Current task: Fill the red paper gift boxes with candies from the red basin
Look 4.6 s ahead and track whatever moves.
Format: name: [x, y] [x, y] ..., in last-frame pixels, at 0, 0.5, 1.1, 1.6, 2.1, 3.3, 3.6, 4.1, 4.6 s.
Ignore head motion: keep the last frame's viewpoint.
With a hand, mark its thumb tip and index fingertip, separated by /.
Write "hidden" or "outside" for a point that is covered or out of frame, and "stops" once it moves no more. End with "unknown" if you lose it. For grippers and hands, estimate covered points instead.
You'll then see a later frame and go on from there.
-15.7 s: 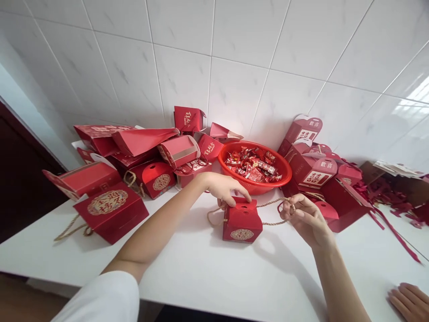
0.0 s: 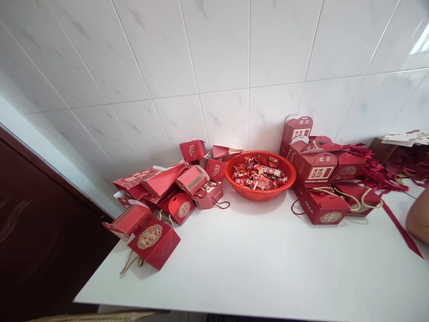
paper gift box with cartoon wedding couple: [225, 153] [230, 153] [257, 144] [256, 215] [257, 219] stops

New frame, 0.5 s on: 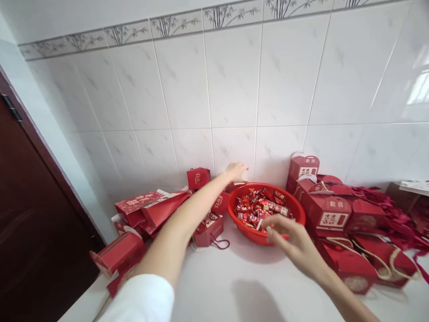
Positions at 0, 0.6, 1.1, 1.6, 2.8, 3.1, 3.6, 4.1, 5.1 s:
paper gift box with cartoon wedding couple: [236, 183] [264, 179] [261, 267] [262, 273] stops
red candy packet with cartoon print: hidden hidden hidden hidden [260, 206] [262, 205] [263, 202] [261, 197] [277, 194]
left hand: [247, 174]/[246, 168] [252, 169]/[257, 147] [251, 246]/[268, 233] [260, 217]/[262, 215] [264, 214]/[265, 201] [266, 215]/[266, 201] [269, 214]/[265, 194] [261, 204]/[262, 195] [257, 233]/[260, 213]
right hand: [270, 224]/[265, 226] [292, 196]/[296, 187] [271, 244]/[277, 250] [274, 205]/[272, 206] [262, 208]/[262, 204] [263, 210]/[262, 203] [271, 207]/[272, 198] [270, 196]/[271, 199] [280, 196]/[285, 196]

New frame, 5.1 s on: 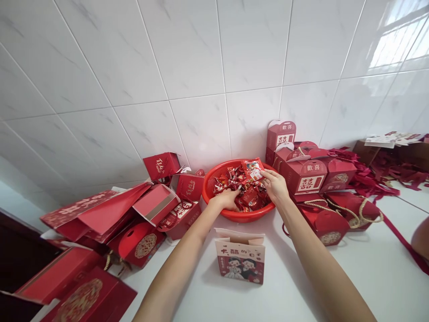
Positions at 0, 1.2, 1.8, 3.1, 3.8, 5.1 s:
left hand: [238, 214]/[240, 193] [232, 188]/[235, 185] [235, 213]/[235, 202] [238, 183]/[239, 180] [229, 175]/[232, 169] [240, 213]/[237, 211]

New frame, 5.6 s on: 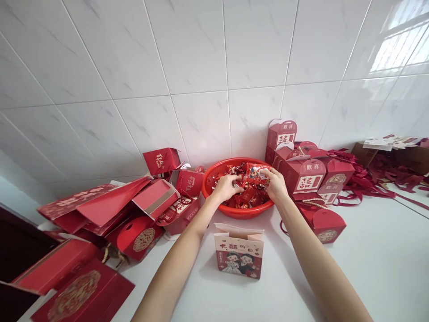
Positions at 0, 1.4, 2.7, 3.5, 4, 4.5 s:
red candy packet with cartoon print: [258, 173] [257, 172] [252, 170] [250, 192] [238, 212] [232, 226]
left hand: [242, 190]/[241, 179] [232, 206]/[231, 205] [225, 202]/[225, 204] [228, 214]/[238, 214] unknown
right hand: [259, 170]/[263, 169] [259, 171]/[261, 170] [253, 170]/[257, 167] [256, 191]/[252, 177] [244, 210]/[234, 202] [245, 218]/[238, 219]

